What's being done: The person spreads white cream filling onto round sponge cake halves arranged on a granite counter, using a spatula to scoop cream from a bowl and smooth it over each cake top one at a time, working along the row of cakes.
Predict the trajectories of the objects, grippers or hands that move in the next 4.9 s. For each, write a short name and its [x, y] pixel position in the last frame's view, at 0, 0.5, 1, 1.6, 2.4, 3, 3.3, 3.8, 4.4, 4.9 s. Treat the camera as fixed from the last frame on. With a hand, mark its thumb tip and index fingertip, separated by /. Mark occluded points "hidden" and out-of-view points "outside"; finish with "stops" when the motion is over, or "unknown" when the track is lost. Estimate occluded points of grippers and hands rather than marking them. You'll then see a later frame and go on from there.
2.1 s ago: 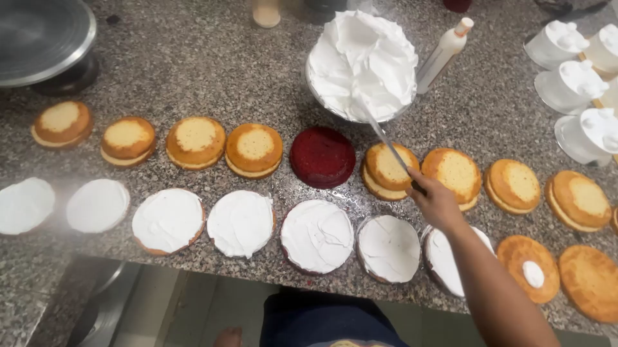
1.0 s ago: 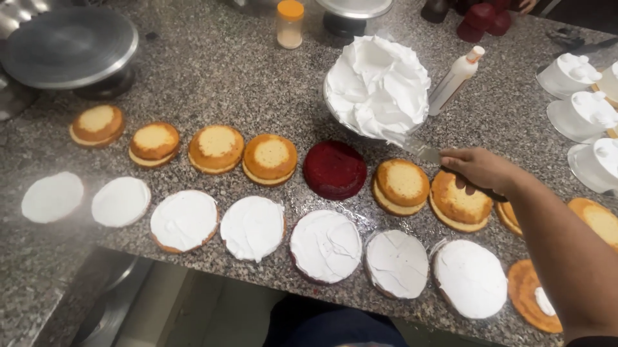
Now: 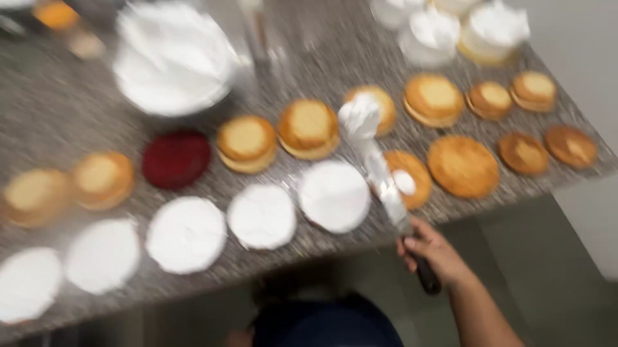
metal icing spatula with black handle: [394, 204] [448, 195] [445, 204] [439, 199] [440, 200] [446, 210] [453, 221] [440, 184] [402, 203] [188, 98]
right hand: [409, 241]/[397, 223] [466, 234]/[466, 210] [462, 228]/[456, 206] [454, 234]/[443, 210] [458, 225]/[449, 205] [462, 241]/[452, 220] [462, 245]/[456, 226] [451, 216]/[445, 197] [427, 226]/[408, 216] [209, 122]/[202, 105]

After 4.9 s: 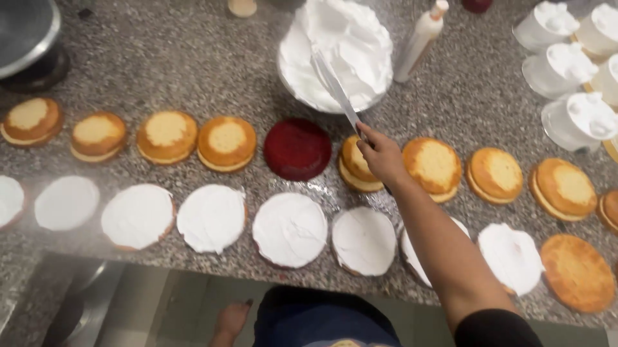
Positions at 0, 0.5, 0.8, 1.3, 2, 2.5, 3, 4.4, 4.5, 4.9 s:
metal icing spatula with black handle: [351, 116] [422, 132] [392, 120] [358, 128] outside [617, 346] outside outside outside outside
left hand: [250, 301]/[245, 311] [240, 289]/[237, 302] [241, 289]/[239, 289] [245, 300]/[244, 309] [322, 329]/[316, 336] [333, 327]/[324, 328] [331, 316]/[325, 318] [328, 345]/outside [328, 344]/outside [330, 339]/outside
right hand: [360, 147]/[359, 128] [449, 162]/[439, 148] [410, 128]/[399, 120] [376, 148]/[365, 138] outside outside outside outside outside outside

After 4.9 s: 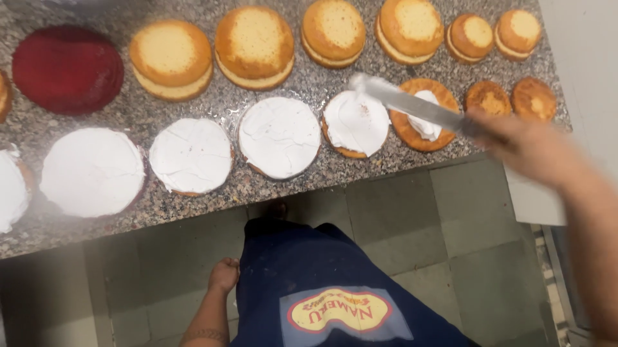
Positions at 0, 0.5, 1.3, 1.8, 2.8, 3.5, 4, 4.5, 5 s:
metal icing spatula with black handle: [459, 122] [405, 184] [401, 161] [409, 185] [406, 157] [470, 182] [464, 163] [477, 155] [454, 170]
left hand: [236, 257]/[239, 266] [228, 254]/[227, 264] [235, 266]/[231, 272] [235, 263]/[231, 273] [236, 258]/[236, 264] [238, 242]/[239, 246] [237, 244]/[239, 248] [233, 248]/[235, 253] [237, 245]/[237, 248]
right hand: [479, 145]/[469, 117] [417, 208]/[412, 184] [403, 189]/[400, 167] [414, 217]/[409, 195] [414, 191]/[409, 166] [465, 202]/[465, 182] [460, 194]/[458, 168] [471, 189]/[468, 166] [454, 197]/[455, 178]

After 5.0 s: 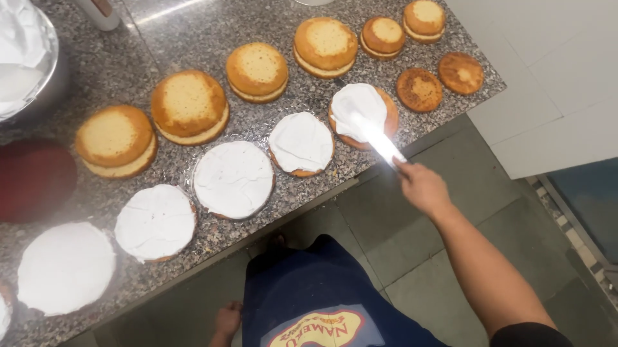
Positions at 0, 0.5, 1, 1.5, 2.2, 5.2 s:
metal icing spatula with black handle: [391, 154] [398, 172] [390, 165] [389, 165] [389, 152] [422, 124]
left hand: [240, 301]/[243, 303] [238, 301]/[242, 305] [239, 299]/[241, 303] [241, 304]/[244, 309] [236, 327]/[239, 332] [219, 294]/[222, 286]
right hand: [401, 178]/[396, 161] [408, 189]/[405, 171] [410, 190]/[400, 168] [399, 182]/[394, 165] [398, 171]/[391, 152] [415, 168]/[415, 150]

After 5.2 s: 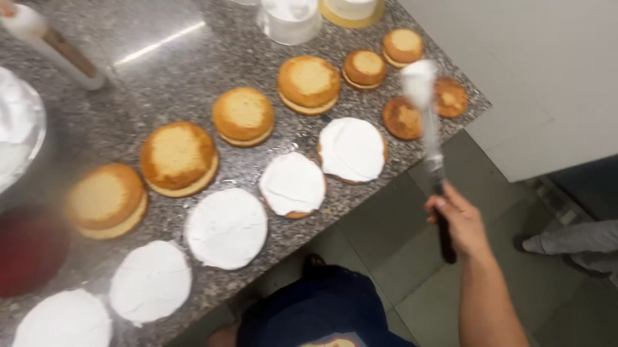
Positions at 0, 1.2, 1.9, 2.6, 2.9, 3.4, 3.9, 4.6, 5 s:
metal icing spatula with black handle: [434, 162] [438, 116] [379, 92] [388, 159] [421, 181] [410, 181] [419, 159] [419, 166] [414, 180]
left hand: [241, 334]/[243, 325] [255, 318]/[260, 326] [282, 325]/[288, 329] [267, 311]/[266, 310] [271, 304]/[269, 292] [272, 308]/[270, 304] [274, 296]/[272, 309] [274, 302]/[273, 311] [281, 300]/[279, 296]
right hand: [431, 203]/[428, 185] [451, 120]/[431, 111] [380, 115]/[364, 119] [396, 176]/[392, 155] [434, 196]/[426, 174] [422, 191]/[417, 169] [429, 177]/[421, 158] [435, 187]/[417, 167] [428, 202]/[415, 188]

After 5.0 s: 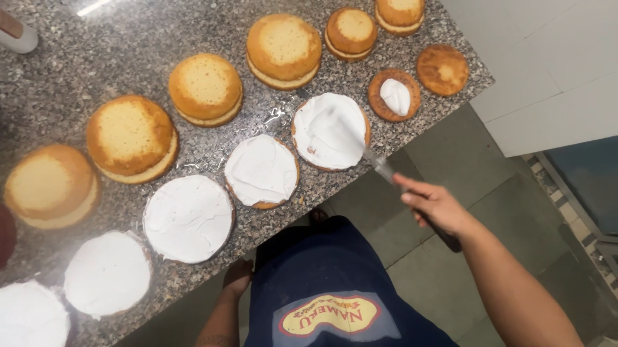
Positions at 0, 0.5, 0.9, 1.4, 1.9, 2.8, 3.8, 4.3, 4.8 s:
metal icing spatula with black handle: [389, 175] [423, 148] [431, 139] [440, 135] [431, 146] [434, 142] [426, 134] [474, 94] [504, 37]
left hand: [252, 274]/[250, 270] [248, 270]/[245, 273] [247, 261]/[247, 275] [247, 268]/[247, 277] [253, 265]/[255, 277] [251, 269]/[253, 274] [267, 268]/[266, 271] [270, 263]/[270, 266] [272, 270]/[272, 273]
right hand: [400, 202]/[390, 184] [433, 165]/[430, 149] [436, 157]/[433, 136] [442, 157]/[439, 135] [434, 169]/[431, 150] [444, 161]/[441, 144] [441, 146]/[430, 130] [484, 115]/[484, 95] [512, 36]/[486, 34]

